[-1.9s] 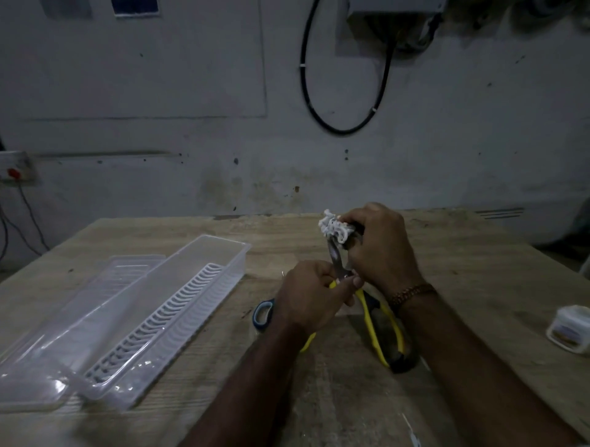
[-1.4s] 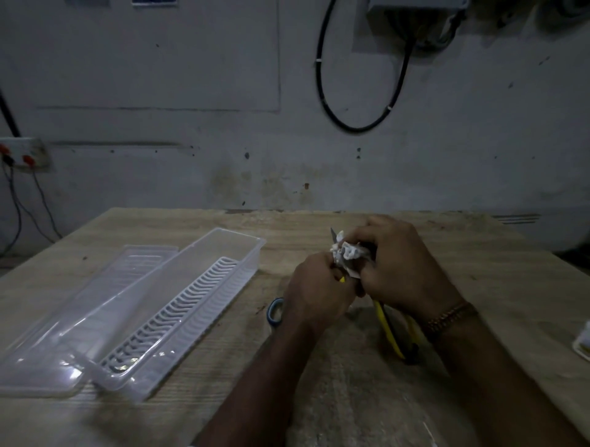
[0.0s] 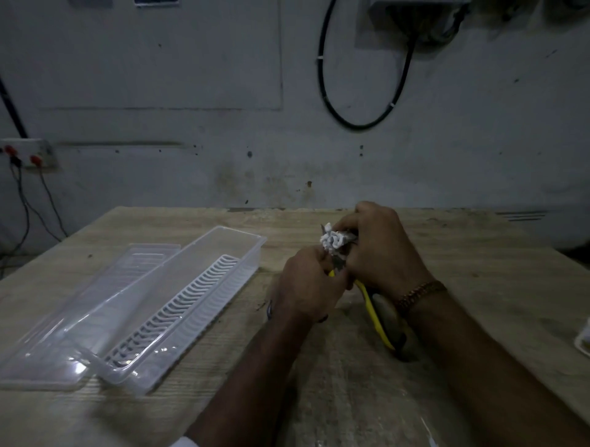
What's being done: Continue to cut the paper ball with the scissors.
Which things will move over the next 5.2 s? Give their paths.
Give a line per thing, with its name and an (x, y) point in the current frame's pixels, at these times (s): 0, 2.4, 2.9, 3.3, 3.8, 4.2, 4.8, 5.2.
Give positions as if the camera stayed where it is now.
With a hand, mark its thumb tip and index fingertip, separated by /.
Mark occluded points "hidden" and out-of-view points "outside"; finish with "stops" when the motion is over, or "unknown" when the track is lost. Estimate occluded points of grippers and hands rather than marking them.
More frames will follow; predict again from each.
yellow and black scissors: (346, 274) hidden (319, 309) (312, 293) (330, 258) (332, 251) (332, 253) (337, 260)
crumpled white paper ball: (336, 240) (348, 232) (389, 211) (355, 262) (368, 238) (378, 228) (352, 229) (329, 241)
right hand: (338, 256)/(332, 230) (349, 237)/(334, 218) (382, 210)/(378, 205) (356, 259)/(336, 276) (366, 239)/(385, 241) (371, 226)/(394, 223) (356, 231)/(369, 222) (334, 247)/(336, 246)

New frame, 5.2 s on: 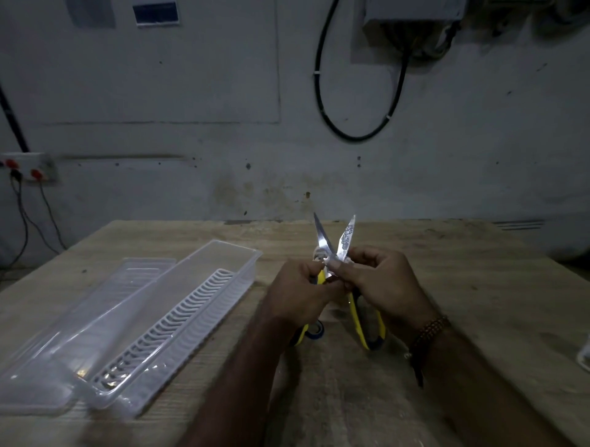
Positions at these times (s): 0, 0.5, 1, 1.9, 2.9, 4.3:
crumpled white paper ball: (324, 255) (363, 251) (349, 245) (351, 248) (348, 226) (359, 245)
left hand: (343, 284)/(346, 284) (348, 284)/(342, 290) (348, 278)/(346, 283) (356, 282)/(347, 294) (352, 282)/(343, 292) (354, 283)/(341, 301)
right hand: (329, 261)/(332, 260) (379, 236)/(383, 244) (353, 241)/(349, 238) (344, 242)/(338, 248) (347, 221)/(348, 217) (347, 248)/(340, 251)

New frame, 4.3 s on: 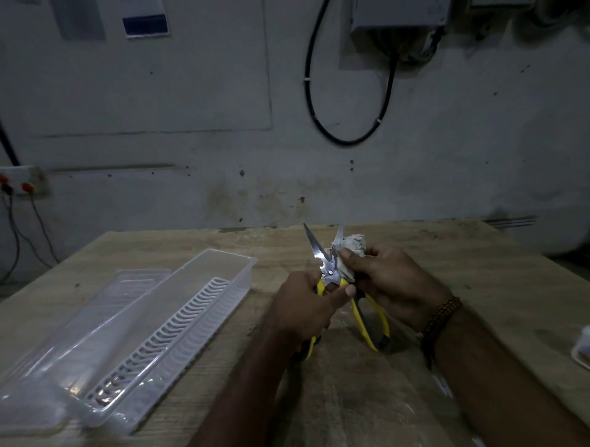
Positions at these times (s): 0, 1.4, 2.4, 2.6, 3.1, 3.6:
yellow and black scissors: (334, 280) (340, 281) (327, 270) (326, 268) (332, 278) (336, 281)
crumpled white paper ball: (352, 249) (348, 223) (380, 230) (343, 241) (336, 250) (341, 247)
left hand: (349, 287)/(337, 306) (358, 286)/(346, 305) (345, 273)/(341, 290) (343, 272)/(338, 287) (350, 278)/(339, 295) (351, 285)/(342, 296)
right hand: (341, 252)/(334, 255) (339, 238)/(348, 220) (374, 225)/(383, 227) (356, 229)/(341, 237) (342, 250)/(333, 240) (340, 246)/(337, 239)

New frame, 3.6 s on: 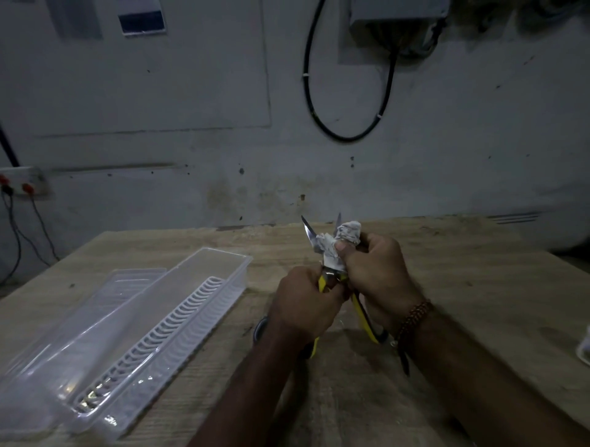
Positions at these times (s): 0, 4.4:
yellow and black scissors: (333, 279) (286, 274)
crumpled white paper ball: (338, 244) (378, 286)
left hand: (348, 283)/(339, 294) (272, 229)/(286, 276)
right hand: (337, 243)/(334, 236) (366, 281)/(383, 276)

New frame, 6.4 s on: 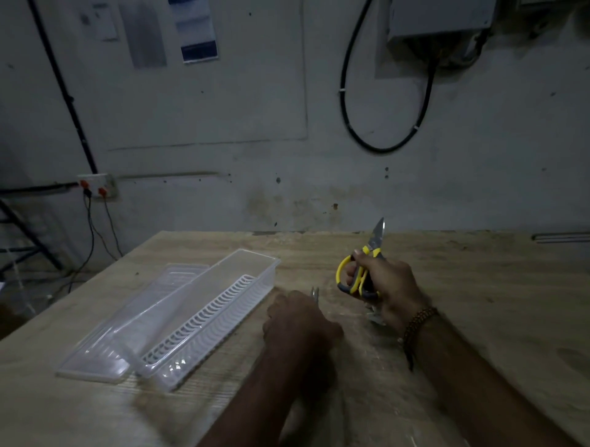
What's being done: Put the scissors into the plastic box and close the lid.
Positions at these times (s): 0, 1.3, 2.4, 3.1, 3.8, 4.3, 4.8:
yellow and black scissors: (371, 254) (222, 279) (169, 336) stops
long clear plastic box: (205, 316) (205, 316) (169, 327) (155, 341) (155, 341) (163, 334) (163, 340)
clear plastic lid: (136, 318) (136, 318) (150, 297) (191, 252) (212, 293) (210, 292) (202, 297)
left hand: (343, 330)/(305, 310) (218, 301)/(203, 298) (153, 327)/(125, 306) (151, 249)/(192, 259) (210, 343)/(188, 305) (225, 333)/(177, 282) (234, 326)/(193, 311)
right hand: (355, 253)/(351, 263) (245, 273)/(222, 278) (207, 305)/(229, 297) (218, 235)/(229, 253) (229, 304)/(242, 300) (227, 295)/(241, 294) (250, 277)/(267, 289)

